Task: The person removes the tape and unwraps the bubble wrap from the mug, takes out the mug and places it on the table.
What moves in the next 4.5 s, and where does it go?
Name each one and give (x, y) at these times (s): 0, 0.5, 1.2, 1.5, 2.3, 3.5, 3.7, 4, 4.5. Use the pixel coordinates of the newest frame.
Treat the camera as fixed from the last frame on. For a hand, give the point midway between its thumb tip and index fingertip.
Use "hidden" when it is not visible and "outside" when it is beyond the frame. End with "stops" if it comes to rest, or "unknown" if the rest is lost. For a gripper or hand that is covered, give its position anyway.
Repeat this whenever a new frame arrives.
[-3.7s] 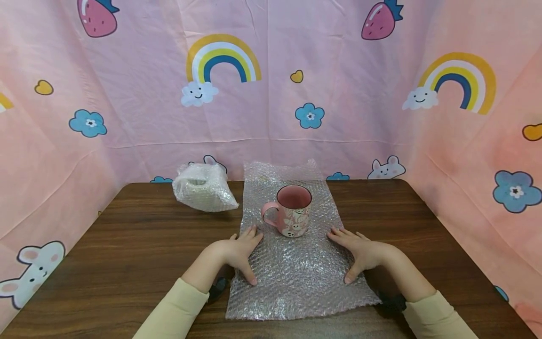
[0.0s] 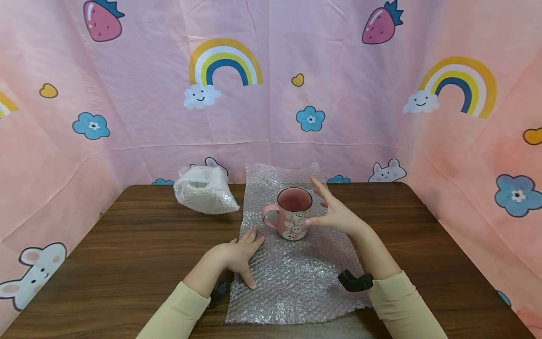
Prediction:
pink patterned mug: (293, 214) (293, 214) (294, 214) (294, 214) (293, 214) (302, 203) (304, 201) (313, 197) (334, 190)
right hand: (299, 197) (297, 200) (291, 204) (289, 206) (287, 207) (297, 197) (300, 195) (308, 191) (328, 184)

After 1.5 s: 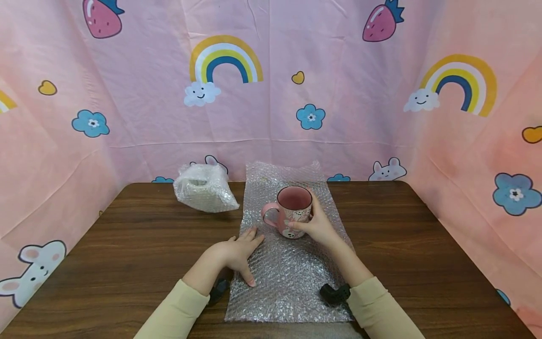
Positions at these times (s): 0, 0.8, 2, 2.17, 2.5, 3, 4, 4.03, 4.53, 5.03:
pink patterned mug: (294, 212) (293, 212) (302, 201) (305, 199) (313, 195) (334, 188) (362, 185) (362, 185) (369, 190) (370, 196)
right hand: (289, 204) (287, 205) (297, 195) (300, 193) (308, 189) (328, 183) (356, 179) (356, 179) (364, 183) (365, 189)

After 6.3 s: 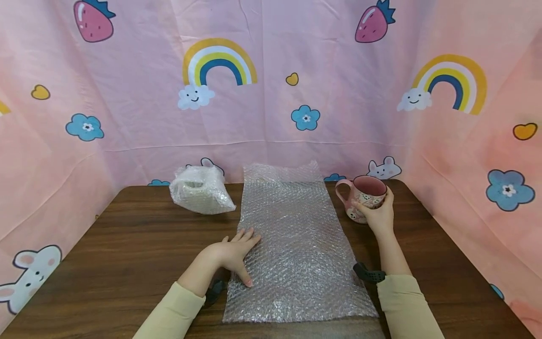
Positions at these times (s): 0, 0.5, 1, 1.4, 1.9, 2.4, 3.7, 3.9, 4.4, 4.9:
left hand: (249, 259) (249, 258) (250, 257) (249, 251) (247, 235) (233, 216) (188, 188) (178, 185) (161, 185) (158, 180)
right hand: (361, 193) (362, 193) (365, 190) (366, 186) (366, 182) (364, 175) (297, 180) (284, 182) (261, 187) (240, 194)

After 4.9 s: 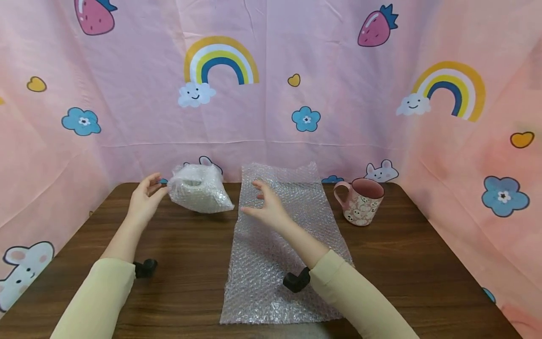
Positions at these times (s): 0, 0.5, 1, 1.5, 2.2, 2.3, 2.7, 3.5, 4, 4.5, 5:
bubble-wrapped pale mug: (199, 190) (199, 190) (199, 190) (200, 190) (200, 190) (199, 190) (201, 192) (202, 195) (202, 194) (213, 187) (226, 183)
left hand: (156, 178) (157, 172) (160, 173) (164, 176) (164, 179) (164, 180) (169, 180) (172, 183) (171, 186) (182, 181) (194, 177)
right hand: (239, 194) (223, 196) (221, 196) (223, 195) (220, 195) (219, 195) (222, 196) (221, 199) (224, 200) (235, 196) (250, 192)

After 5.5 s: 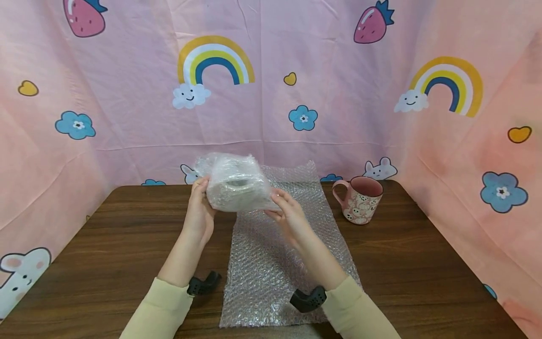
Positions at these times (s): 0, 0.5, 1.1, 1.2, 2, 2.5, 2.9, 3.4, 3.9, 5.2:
bubble-wrapped pale mug: (236, 185) (251, 187) (268, 193) (271, 195) (290, 207) (294, 214) stops
left hand: (202, 179) (217, 184) (233, 190) (236, 191) (256, 205) (261, 213) (261, 214) (260, 214) (260, 214) (266, 207)
right hand: (261, 192) (275, 194) (292, 197) (294, 198) (311, 207) (315, 214) (313, 217) (313, 218) (315, 210) (297, 196)

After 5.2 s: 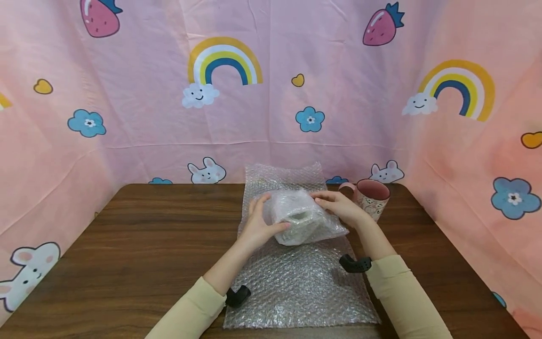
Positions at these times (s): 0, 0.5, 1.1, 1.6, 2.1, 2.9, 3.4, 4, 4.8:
left hand: (271, 207) (272, 208) (272, 208) (271, 207) (266, 203) (244, 192) (236, 192) (238, 189) (249, 201)
right hand: (303, 197) (304, 202) (309, 200) (309, 204) stops

